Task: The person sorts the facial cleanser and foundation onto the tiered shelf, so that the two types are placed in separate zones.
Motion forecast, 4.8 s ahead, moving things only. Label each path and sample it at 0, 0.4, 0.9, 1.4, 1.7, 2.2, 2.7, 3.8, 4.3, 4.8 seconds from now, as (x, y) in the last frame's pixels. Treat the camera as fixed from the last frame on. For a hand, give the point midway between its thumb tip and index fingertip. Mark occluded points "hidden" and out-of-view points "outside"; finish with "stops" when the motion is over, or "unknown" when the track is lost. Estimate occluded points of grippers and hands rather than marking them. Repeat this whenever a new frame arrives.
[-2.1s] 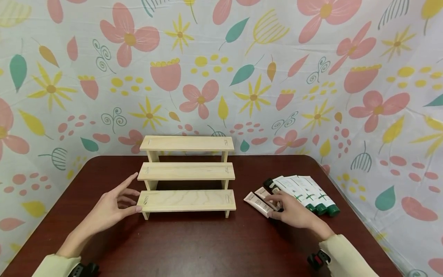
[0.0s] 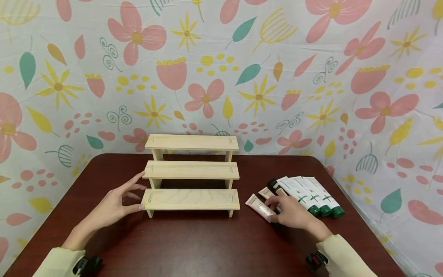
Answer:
beige BB cream tube with black cap: (262, 209) (262, 211) (264, 211) (264, 205) (264, 199) (259, 180) (240, 161) (183, 129) (170, 124) (166, 125)
right hand: (272, 213) (272, 214) (272, 218) (275, 209) (274, 202) (267, 184) (247, 167) (191, 131) (178, 125) (174, 126)

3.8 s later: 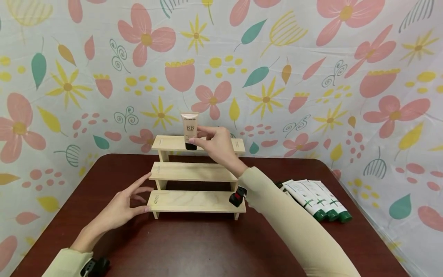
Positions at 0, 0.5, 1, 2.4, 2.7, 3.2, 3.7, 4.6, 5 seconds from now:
beige BB cream tube with black cap: (190, 131) (177, 125) (173, 126) stops
right hand: (198, 133) (185, 127) (181, 127) (181, 128) (182, 128) (195, 131) (242, 154) (295, 195) (297, 203)

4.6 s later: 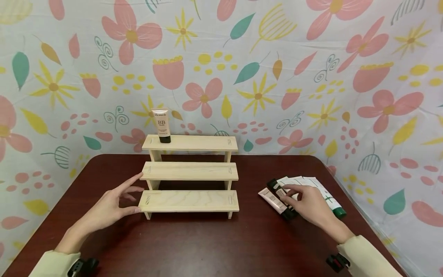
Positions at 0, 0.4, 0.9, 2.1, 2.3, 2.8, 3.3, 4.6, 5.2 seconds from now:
beige BB cream tube with black cap: (275, 203) (275, 203) (273, 202) (270, 208) (267, 210) (267, 210) (266, 211) (268, 198) (249, 174)
right hand: (288, 193) (291, 200) (286, 203) (280, 208) (278, 211) (276, 209) (274, 212) (280, 200) (263, 177)

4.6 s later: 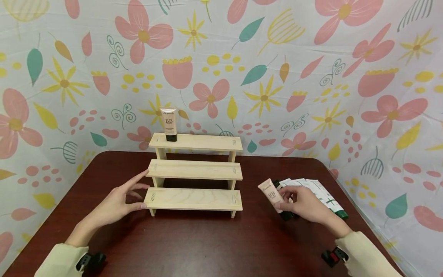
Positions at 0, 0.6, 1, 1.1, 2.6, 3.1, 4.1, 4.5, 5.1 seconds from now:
beige BB cream tube with black cap: (275, 198) (259, 174) (234, 162) (231, 159) (192, 125) stops
right hand: (283, 201) (267, 178) (241, 165) (238, 162) (200, 126) (200, 126) (200, 127) (204, 129) (227, 149)

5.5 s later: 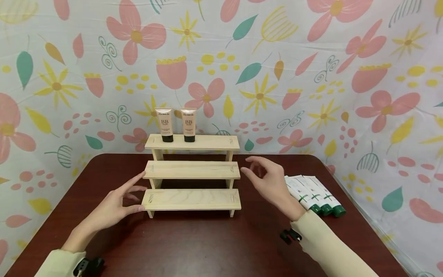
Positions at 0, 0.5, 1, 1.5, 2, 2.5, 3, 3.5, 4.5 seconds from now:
black and beige foundation tube: (278, 189) (278, 189) (278, 189) (282, 194) (280, 194) (275, 200) (274, 206) (273, 210) (267, 211)
right hand: (251, 165) (282, 183) (294, 193) (292, 194) (290, 198) (287, 203) (284, 211) (283, 216) (278, 218)

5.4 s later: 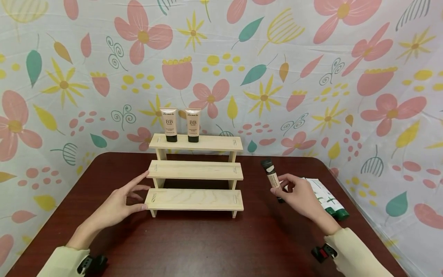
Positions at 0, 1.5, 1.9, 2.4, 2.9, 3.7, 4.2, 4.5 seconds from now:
black and beige foundation tube: (273, 179) (233, 124) (224, 121) (216, 120) stops
right hand: (280, 187) (237, 135) (228, 130) (220, 129) stops

